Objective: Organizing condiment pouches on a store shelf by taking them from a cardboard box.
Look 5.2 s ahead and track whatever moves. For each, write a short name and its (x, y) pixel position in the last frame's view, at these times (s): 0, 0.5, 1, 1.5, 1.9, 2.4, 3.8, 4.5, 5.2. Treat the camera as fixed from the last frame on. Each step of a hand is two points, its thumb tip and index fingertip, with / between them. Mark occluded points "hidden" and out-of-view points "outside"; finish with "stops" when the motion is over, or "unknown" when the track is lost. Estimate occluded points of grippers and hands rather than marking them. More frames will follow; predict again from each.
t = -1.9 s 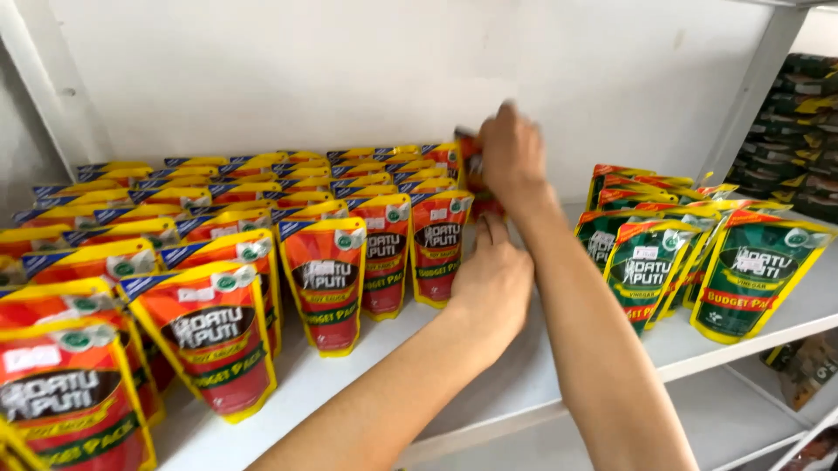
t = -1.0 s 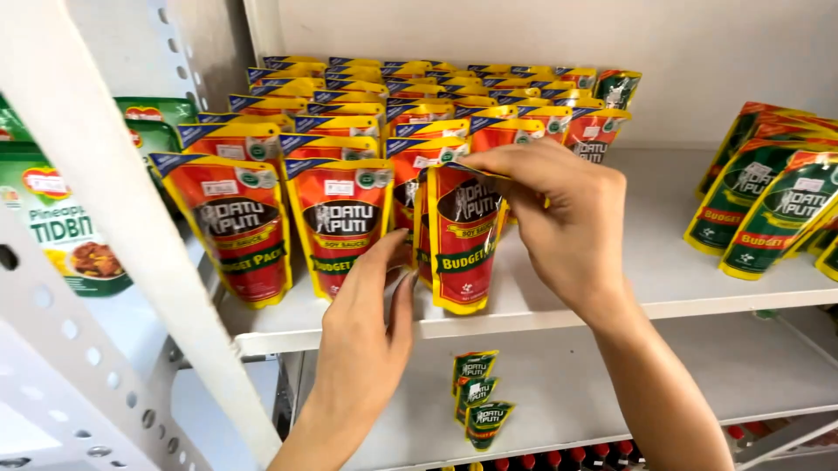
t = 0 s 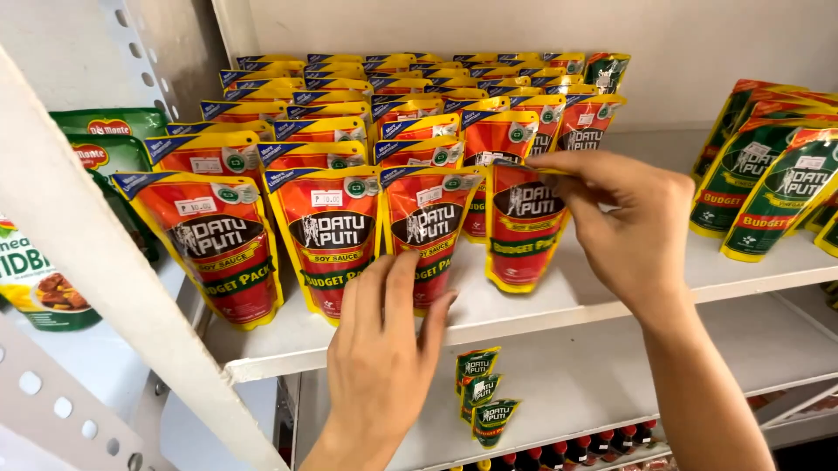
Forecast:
red soy sauce pouch: (427, 229) (457, 233) (499, 239) (499, 239) (499, 239) (499, 239) hidden hidden hidden
red soy sauce pouch: (526, 222) (540, 218) (541, 205) (541, 200) (543, 200) (543, 190) hidden hidden hidden
left hand: (444, 293)/(414, 253) (439, 287)/(410, 253) (548, 325)/(551, 266) (578, 288)/(550, 265) (581, 296)/(551, 253) (591, 410)/(610, 387) outside outside outside
right hand: (559, 176)/(542, 150) (550, 246)/(546, 196) (548, 243)/(537, 218) (557, 237)/(546, 217) (571, 243)/(561, 225) (632, 391)/(627, 375) outside outside outside

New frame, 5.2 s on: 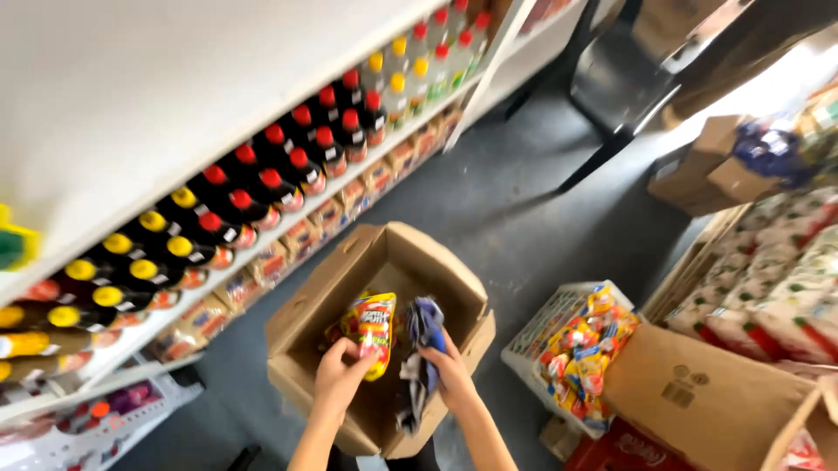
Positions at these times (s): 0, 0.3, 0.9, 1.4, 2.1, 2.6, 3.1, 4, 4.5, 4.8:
red soy sauce pouch: (375, 332) (380, 417) outside outside outside outside outside outside (249, 401) (216, 408)
blue patterned wiping cloth: (423, 353) (429, 420) outside outside outside outside outside outside outside outside
left hand: (373, 359)/(363, 364) outside/(363, 430) outside outside/(384, 465) outside/(308, 379) outside/(208, 353) outside/(354, 448) outside/(318, 399) (269, 441)/(317, 390) (181, 445)/(261, 382)
right hand: (421, 350)/(425, 328) (435, 417)/(409, 409) outside outside outside outside/(351, 460) (423, 469)/(392, 421) outside outside outside

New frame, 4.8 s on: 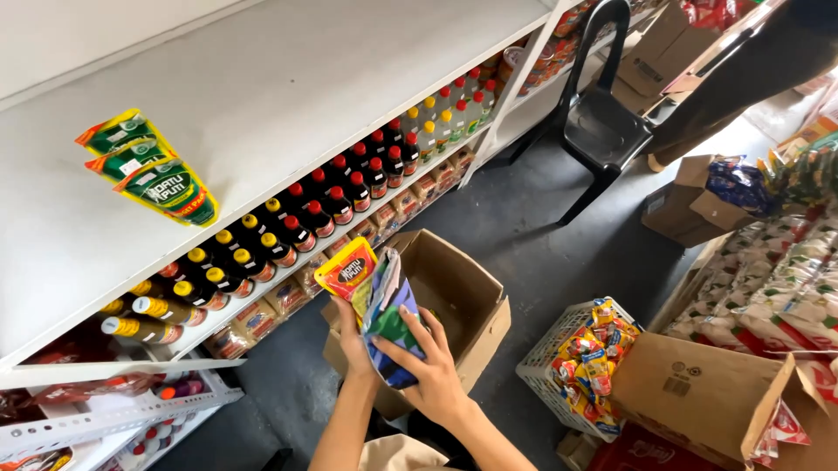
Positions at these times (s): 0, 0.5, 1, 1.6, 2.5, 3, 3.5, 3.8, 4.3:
red soy sauce pouch: (352, 279) (335, 272) (355, 278) (336, 290) outside outside outside outside outside
blue patterned wiping cloth: (392, 327) (401, 301) hidden hidden hidden hidden hidden hidden hidden
left hand: (333, 299)/(370, 274) (304, 265)/(338, 249) (348, 274)/(329, 233) (329, 257)/(334, 259) outside unknown
right hand: (402, 373)/(379, 339) (406, 340)/(394, 298) (353, 305)/(359, 286) (360, 315)/(352, 308) outside outside outside outside outside

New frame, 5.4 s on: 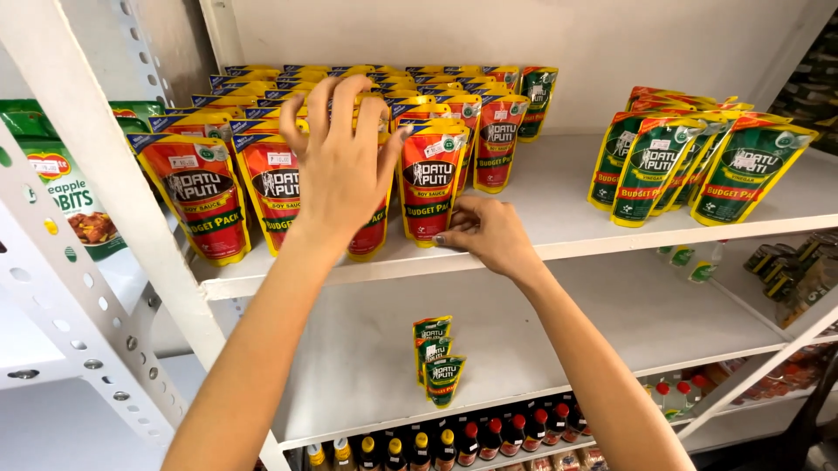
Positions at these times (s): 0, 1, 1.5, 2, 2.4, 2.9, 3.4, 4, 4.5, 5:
left hand: (398, 132)/(378, 118) (435, 257)/(426, 259) (553, 445)/(554, 433) outside outside outside outside outside outside outside
right hand: (439, 238)/(446, 219) (445, 240)/(460, 196) (565, 440)/(570, 433) outside outside outside outside outside outside outside

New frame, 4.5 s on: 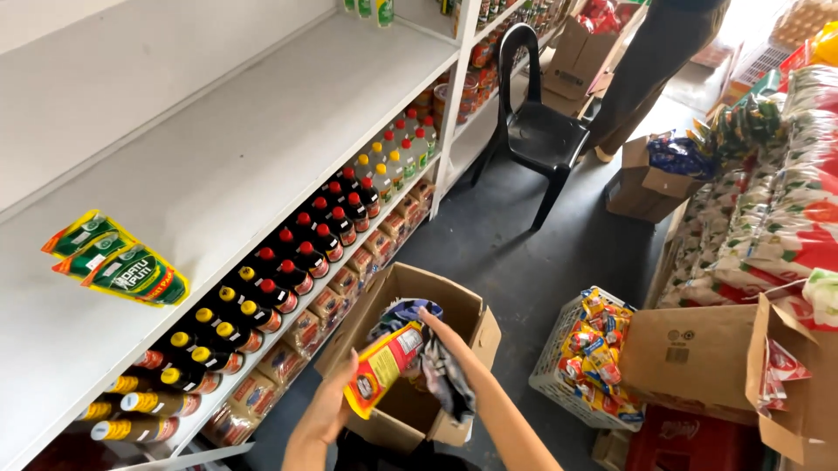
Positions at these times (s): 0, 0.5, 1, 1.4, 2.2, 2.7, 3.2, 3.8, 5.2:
red soy sauce pouch: (384, 366) (410, 322) (382, 348) (351, 304) (362, 343) (379, 343) (374, 349) (160, 243) outside
blue patterned wiping cloth: (432, 351) (441, 350) (406, 309) (373, 343) (405, 351) (384, 400) stops
left hand: (349, 355)/(379, 357) (349, 329)/(359, 328) (344, 327)/(364, 297) (350, 313)/(368, 279) (361, 326)/(360, 298) (362, 319)/(363, 301) (362, 328)/(359, 313) (92, 315)/(56, 295) outside
right hand: (438, 329)/(424, 357) (434, 338)/(444, 310) (404, 347)/(390, 304) (392, 397)/(355, 359) (408, 361)/(408, 330) (404, 357)/(402, 345) (391, 362)/(385, 350) (177, 265)/(168, 243) outside

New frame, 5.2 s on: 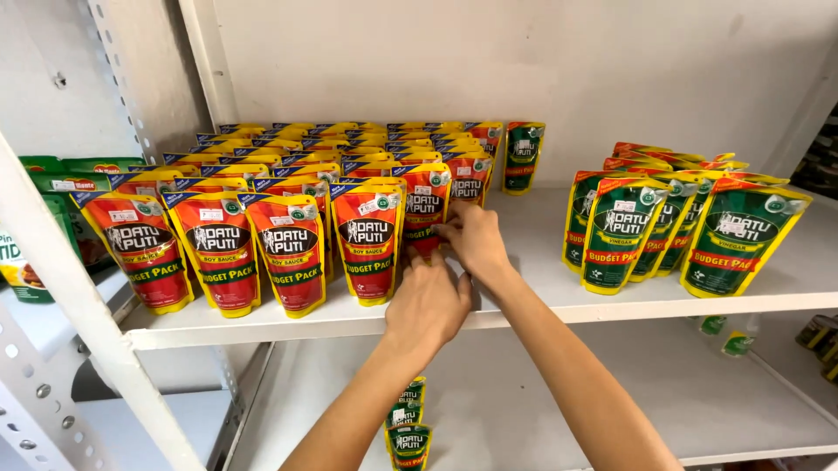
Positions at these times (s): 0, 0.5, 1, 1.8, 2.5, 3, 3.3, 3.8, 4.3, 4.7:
left hand: (467, 275)/(431, 248) (460, 277)/(425, 253) (461, 276)/(431, 256) (459, 282)/(432, 275) (458, 289)/(443, 265) outside outside outside outside outside
right hand: (438, 228)/(444, 223) (445, 250)/(449, 235) (446, 244)/(444, 234) (444, 251)/(444, 240) (471, 250)/(467, 241) outside outside outside outside outside

